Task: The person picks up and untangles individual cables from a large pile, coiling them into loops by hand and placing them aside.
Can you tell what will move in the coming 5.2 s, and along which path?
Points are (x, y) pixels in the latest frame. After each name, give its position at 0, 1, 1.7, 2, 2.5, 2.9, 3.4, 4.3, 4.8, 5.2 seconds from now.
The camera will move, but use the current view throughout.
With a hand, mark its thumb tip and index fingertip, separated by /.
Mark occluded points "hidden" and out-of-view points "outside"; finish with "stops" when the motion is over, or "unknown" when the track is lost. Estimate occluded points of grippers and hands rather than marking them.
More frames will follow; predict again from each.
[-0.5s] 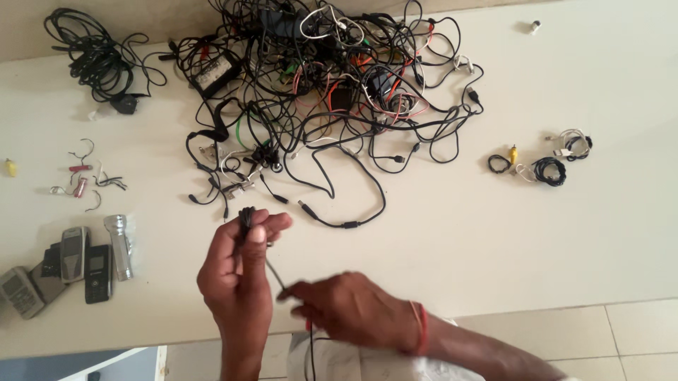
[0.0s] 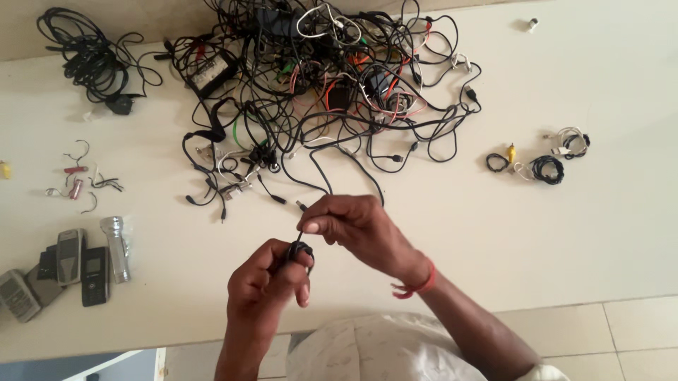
black audio cable with red and white plugs: (301, 253) (281, 250) (310, 269) (311, 264) (321, 275) (298, 264) (310, 254) (316, 242) (303, 238) (327, 245)
left hand: (293, 262)/(306, 265) (259, 250)/(279, 252) (314, 275)/(323, 277) (319, 264)/(324, 263) (310, 257)/(316, 260) (285, 246)/(294, 252) (296, 237)/(303, 234) (302, 231)/(302, 225) (290, 218)/(294, 228) (313, 225)/(317, 232)
right hand: (308, 227)/(302, 227) (308, 235)/(302, 240) (316, 254)/(318, 250) (317, 245)/(332, 249) (320, 241)/(332, 256) (329, 244)/(325, 238) (326, 225)/(316, 234) (312, 265)/(314, 253) (357, 239)/(353, 236) (347, 237)/(339, 230)

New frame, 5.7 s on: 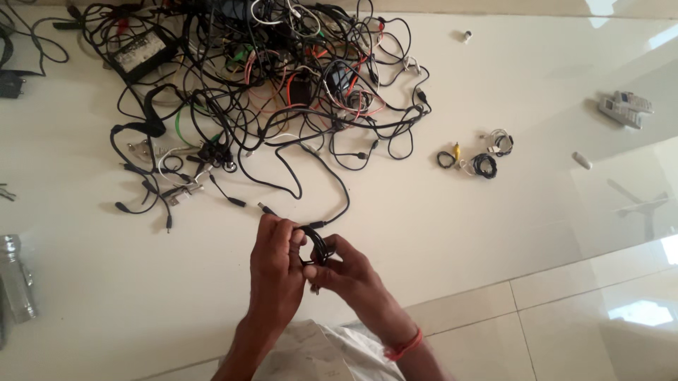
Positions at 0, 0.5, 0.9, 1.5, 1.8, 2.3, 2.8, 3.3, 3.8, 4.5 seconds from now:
black audio cable with red and white plugs: (312, 246) (283, 251) (308, 250) (316, 244) (317, 245) (313, 244) (297, 238) (312, 230) (393, 206) (500, 156)
left hand: (294, 238)/(296, 234) (262, 226)/(266, 236) (290, 231)/(297, 237) (305, 233)/(303, 238) (300, 231)/(300, 236) (294, 228)/(296, 231) (282, 221)/(284, 232) (298, 231)/(306, 229) (317, 237)/(316, 230) (284, 239)/(286, 234)
right hand: (310, 270)/(309, 259) (337, 271)/(326, 261) (324, 251)/(312, 241) (338, 247)/(329, 234) (338, 245)/(325, 236) (317, 259)/(303, 258) (320, 265)/(310, 254) (330, 244)/(320, 235) (407, 228)/(399, 219) (414, 178)/(424, 168)

